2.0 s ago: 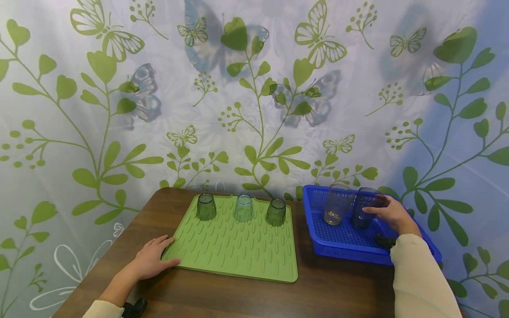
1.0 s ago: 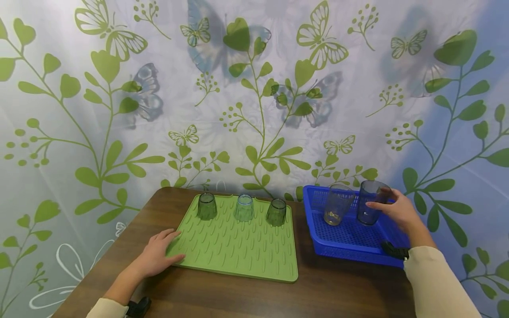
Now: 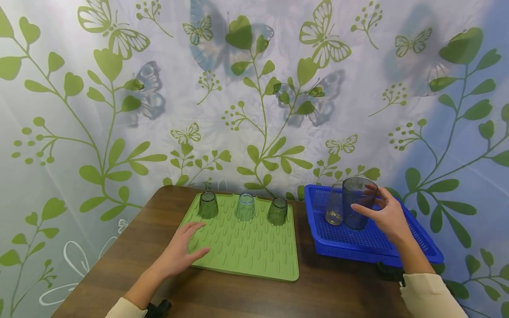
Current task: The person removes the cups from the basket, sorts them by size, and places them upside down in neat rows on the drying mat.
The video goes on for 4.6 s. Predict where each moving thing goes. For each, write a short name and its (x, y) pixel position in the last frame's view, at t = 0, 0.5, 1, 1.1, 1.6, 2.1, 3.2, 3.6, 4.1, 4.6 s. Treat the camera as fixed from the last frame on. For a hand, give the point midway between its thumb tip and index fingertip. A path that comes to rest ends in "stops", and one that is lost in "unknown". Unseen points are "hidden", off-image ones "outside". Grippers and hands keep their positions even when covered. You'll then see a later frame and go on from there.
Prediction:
tall smoky gray glass: (358, 203) (339, 210) (318, 217) (314, 219) (292, 228) (281, 237) (273, 241) (274, 240) (273, 239) (270, 238)
left hand: (211, 237) (221, 236) (235, 235) (237, 235) (245, 232) (255, 233) (266, 235) (265, 235) (260, 234) (256, 235)
right hand: (364, 194) (343, 200) (322, 208) (317, 210) (295, 219) (280, 230) (268, 241) (268, 240) (276, 236) (286, 232)

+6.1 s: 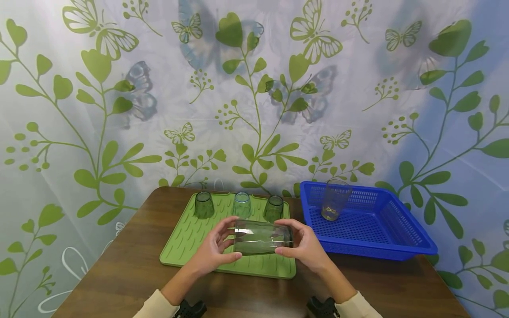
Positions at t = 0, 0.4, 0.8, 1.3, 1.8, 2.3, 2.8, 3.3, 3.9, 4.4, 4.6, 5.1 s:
tall smoky gray glass: (262, 238) (257, 238) (250, 237) (248, 235) (245, 232) (242, 227) (239, 222) (234, 217) (225, 216) (219, 217) (217, 218) (214, 222)
left hand: (244, 236) (237, 235) (222, 239) (202, 242) (186, 246) (179, 249) stops
right hand: (279, 236) (272, 236) (267, 234) (264, 231) (261, 227) (258, 223) (255, 217) (249, 210) (234, 206) (225, 206) (222, 208) (214, 211)

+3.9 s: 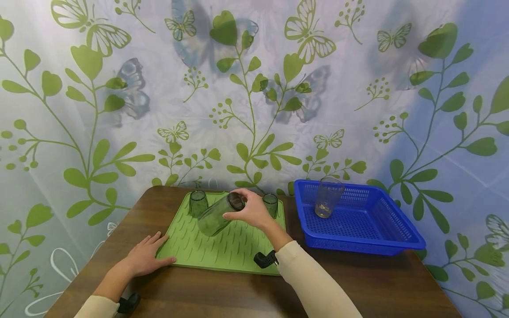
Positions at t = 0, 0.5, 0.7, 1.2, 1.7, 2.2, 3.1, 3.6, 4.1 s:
tall smoky gray glass: (220, 215) (214, 216) (213, 217) (209, 221) stops
right hand: (230, 205) (220, 205) (217, 206) (209, 210) (205, 211) (205, 212) (206, 211) stops

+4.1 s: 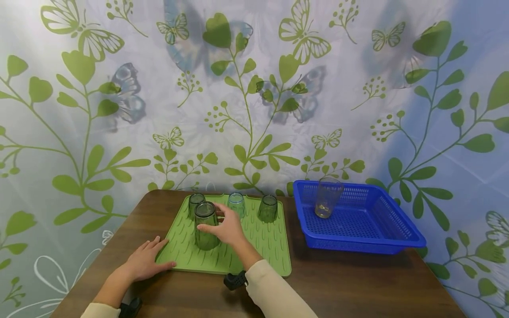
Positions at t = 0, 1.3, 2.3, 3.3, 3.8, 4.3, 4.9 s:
left hand: (174, 251) (173, 253) (173, 253) (173, 255) (173, 255) (175, 255) (197, 259)
right hand: (207, 214) (245, 214) (312, 197) (339, 181) (341, 181) (340, 183) (339, 187)

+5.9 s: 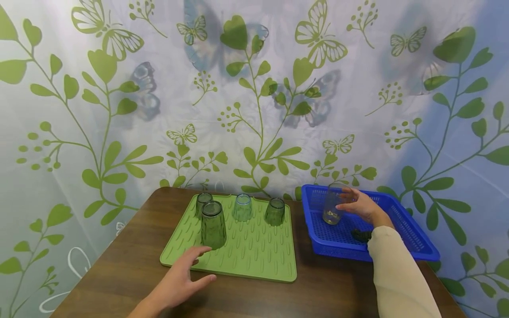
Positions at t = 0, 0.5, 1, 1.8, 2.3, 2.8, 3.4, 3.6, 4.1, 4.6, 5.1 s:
tall yellow glass: (335, 204) (335, 203) (337, 203) (327, 203) (319, 210) (302, 223) (286, 240) (282, 245) (275, 250) (273, 252) (271, 248)
left hand: (218, 263) (227, 259) (234, 252) (240, 247) (246, 244) (253, 240) (261, 237) (262, 237) (269, 242) stops
right hand: (344, 198) (344, 197) (344, 196) (336, 193) (327, 200) (308, 211) (287, 231) (283, 237) (274, 247) stops

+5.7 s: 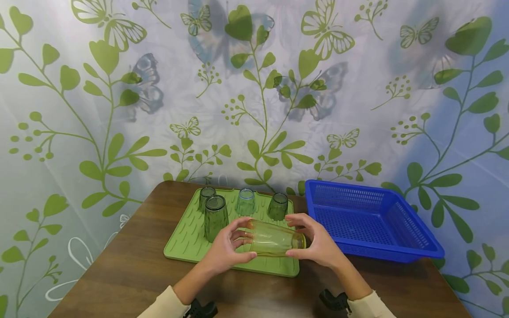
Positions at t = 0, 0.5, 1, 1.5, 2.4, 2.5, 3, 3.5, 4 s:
tall yellow glass: (274, 239) (272, 237) (271, 238) (270, 236) (271, 222) (271, 220) (270, 216) stops
left hand: (258, 237) (252, 235) (250, 236) (246, 234) (199, 237) (194, 236) (185, 236) (187, 238) (184, 240)
right hand: (290, 234) (290, 236) (288, 238) (288, 236) (289, 218) (289, 216) (286, 210) (284, 206) (280, 204)

